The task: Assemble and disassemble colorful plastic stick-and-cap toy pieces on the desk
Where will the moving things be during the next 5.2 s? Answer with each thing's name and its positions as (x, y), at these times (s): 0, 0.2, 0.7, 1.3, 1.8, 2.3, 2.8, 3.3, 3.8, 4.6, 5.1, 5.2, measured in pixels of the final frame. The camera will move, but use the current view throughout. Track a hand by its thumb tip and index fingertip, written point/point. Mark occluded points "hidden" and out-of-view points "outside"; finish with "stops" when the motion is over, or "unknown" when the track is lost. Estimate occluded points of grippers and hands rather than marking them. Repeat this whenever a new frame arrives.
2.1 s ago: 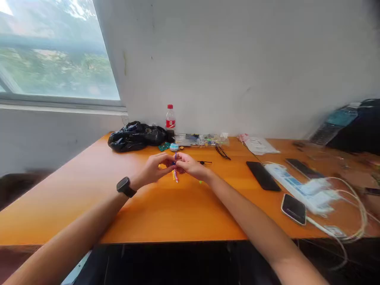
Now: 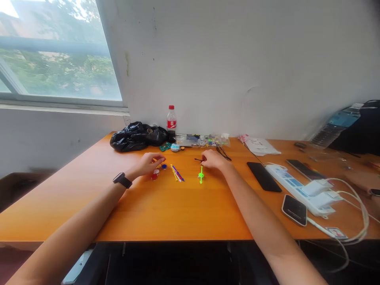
black plastic stick: (200, 160) (201, 157) (175, 162) (182, 157) (179, 169) (180, 173) (180, 173) (180, 173) (180, 173) (180, 173) hidden hidden
black plastic cap: (204, 159) (202, 157) (175, 161) (171, 169) (169, 175) (165, 171) (163, 169) hidden hidden hidden hidden hidden
green plastic stick: (201, 175) (201, 175) (201, 175) (201, 175) (201, 175) (201, 175) (201, 175) (182, 161) (175, 161) (178, 166) stops
green plastic cap: (201, 175) (201, 175) (201, 175) (201, 175) (201, 175) (201, 175) (201, 175) (182, 161) (175, 166) (167, 182) (163, 181) (162, 179)
left hand: (167, 159)/(165, 163) (166, 157)/(166, 159) (179, 165)/(176, 161) (177, 168)/(174, 167) (170, 180)/(170, 177) (167, 175)/(168, 172) (165, 173)/(168, 171) (173, 164)/(173, 158) (176, 169)/(175, 167) (169, 187)/(167, 181) (164, 184)/(163, 182) (161, 182)/(163, 180)
right hand: (204, 164)/(204, 163) (203, 160)/(201, 160) (177, 162)/(176, 158) (177, 163)/(175, 162) (178, 166)/(177, 162) (193, 169)/(189, 170) (202, 180)/(198, 177) (178, 158)/(182, 159) (174, 167)/(176, 164) (175, 168)/(179, 166) (173, 168)/(178, 169) (173, 168)/(177, 169)

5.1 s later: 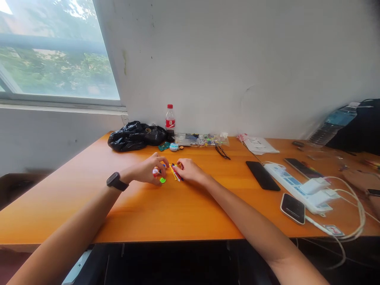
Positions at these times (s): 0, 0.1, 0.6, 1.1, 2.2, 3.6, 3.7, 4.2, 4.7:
blue plastic stick: (176, 171) (176, 171) (174, 169) (170, 177) hidden (168, 163) (168, 163) hidden hidden
black plastic stick: hidden hidden hidden (172, 176) hidden (169, 163) hidden hidden hidden
green plastic stick: (177, 167) (177, 167) (177, 168) (173, 180) hidden (171, 166) (170, 166) hidden hidden
green plastic cap: (163, 180) (161, 179) (161, 178) (161, 176) hidden (163, 167) (163, 166) hidden hidden
bunch of yellow, red and white sticks: (175, 173) (175, 173) (173, 170) (169, 175) hidden (168, 163) (167, 163) hidden hidden
left hand: (163, 184)/(162, 181) (160, 182)/(162, 179) (163, 181)/(169, 169) (167, 181)/(170, 158) (171, 160)/(173, 154) (166, 154)/(166, 153) (167, 156)/(168, 154) (169, 160)/(172, 157) (171, 161)/(172, 157)
right hand: (172, 167)/(177, 169) (172, 167)/(177, 169) (171, 175)/(174, 171) (171, 167)/(169, 167) (164, 165)/(166, 155) (159, 171)/(171, 155) stops

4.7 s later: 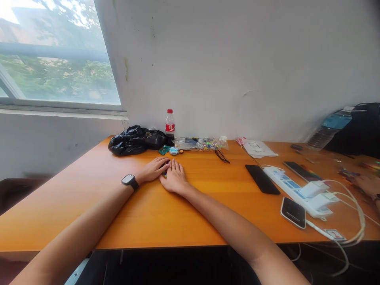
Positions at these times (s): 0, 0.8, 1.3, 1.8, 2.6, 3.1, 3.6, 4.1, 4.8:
left hand: (170, 165)/(171, 161) (165, 157)/(169, 158) (166, 157)/(171, 160) (162, 153)/(167, 157) (161, 160)/(162, 162) (163, 160)/(164, 163) (162, 160)/(163, 158) (161, 169)/(163, 158) (168, 174)/(168, 161)
right hand: (159, 174)/(170, 162) (157, 183)/(168, 158) (163, 180)/(168, 156) (163, 177)/(163, 160) (160, 177)/(168, 160) (159, 175)/(166, 161) (153, 178)/(166, 160) (157, 174)/(167, 155) (196, 146)/(195, 149)

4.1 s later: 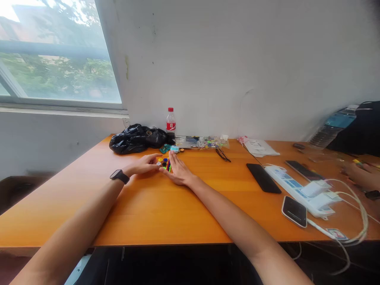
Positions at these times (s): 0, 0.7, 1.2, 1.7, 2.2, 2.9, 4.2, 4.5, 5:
clear plastic bag: (205, 142) (205, 142) (205, 142) (193, 148) (176, 157) (183, 171) (200, 155) (197, 157) (203, 145)
yellow plastic stick: hidden hidden hidden hidden hidden hidden (196, 154) (191, 158) (188, 161)
red stick-and-cap toy: hidden hidden hidden hidden hidden hidden (201, 158) (197, 161) (195, 167)
green stick-and-cap toy: hidden hidden hidden hidden hidden (183, 179) (203, 164) (199, 169) (206, 169)
black stick-and-cap toy: hidden hidden hidden hidden hidden (182, 184) (207, 156) (203, 159) (205, 171)
left hand: (162, 167)/(164, 157) (169, 173)/(169, 159) (167, 163)/(168, 156) (161, 154)/(163, 147) (168, 154)/(168, 149) (180, 160)/(168, 165) (186, 183)/(178, 185) (186, 184)/(179, 185) (187, 185)/(181, 186)
right hand: (157, 172)/(168, 153) (197, 145)/(196, 147) (208, 146)/(209, 142) unknown

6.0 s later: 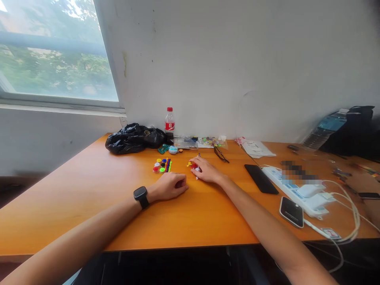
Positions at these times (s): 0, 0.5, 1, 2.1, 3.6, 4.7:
yellow plastic cap: (189, 164) (192, 169) hidden (183, 172) (178, 162) (178, 162)
blue plastic stick: (201, 158) (201, 158) (201, 158) (201, 158) (197, 159) (187, 161)
blue plastic cap: (200, 157) (200, 157) (200, 157) (200, 157) hidden (186, 166)
white stick-and-cap toy: (197, 171) hidden hidden (209, 165) stops
red stick-and-cap toy: (194, 166) hidden hidden (205, 163) stops
left hand: (186, 187)/(181, 188) (185, 185)/(180, 186) (184, 179)/(178, 181) (184, 176)/(187, 175) (186, 181)/(187, 178) (184, 172)/(188, 165)
right hand: (193, 170)/(189, 162) (195, 167)/(192, 169) (189, 168)/(186, 164) (187, 172)/(185, 164) (199, 159)/(197, 161) (185, 162)/(186, 163)

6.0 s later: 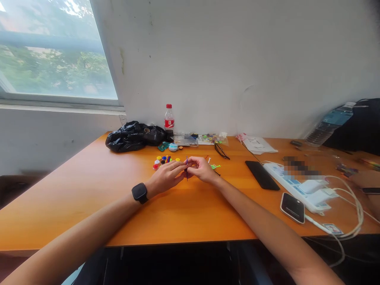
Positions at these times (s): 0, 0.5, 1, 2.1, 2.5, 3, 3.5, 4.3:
blue plastic stick: (187, 169) (194, 163) (191, 164) hidden hidden (191, 163) stops
blue plastic cap: (186, 164) (183, 171) (184, 165) (184, 160) stops
left hand: (185, 173)/(189, 170) (184, 172)/(187, 172) (182, 174)/(184, 175) (185, 177)/(187, 175) (186, 177)/(188, 173) (185, 177)/(189, 172) (187, 177)/(186, 179) (186, 177)/(184, 180)
right hand: (185, 171)/(184, 166) (190, 166)/(188, 160) (191, 164)/(189, 161) (186, 168)/(182, 166) (188, 167)/(188, 170) (186, 173)/(186, 174) (211, 158)/(206, 160) (213, 162)/(214, 163)

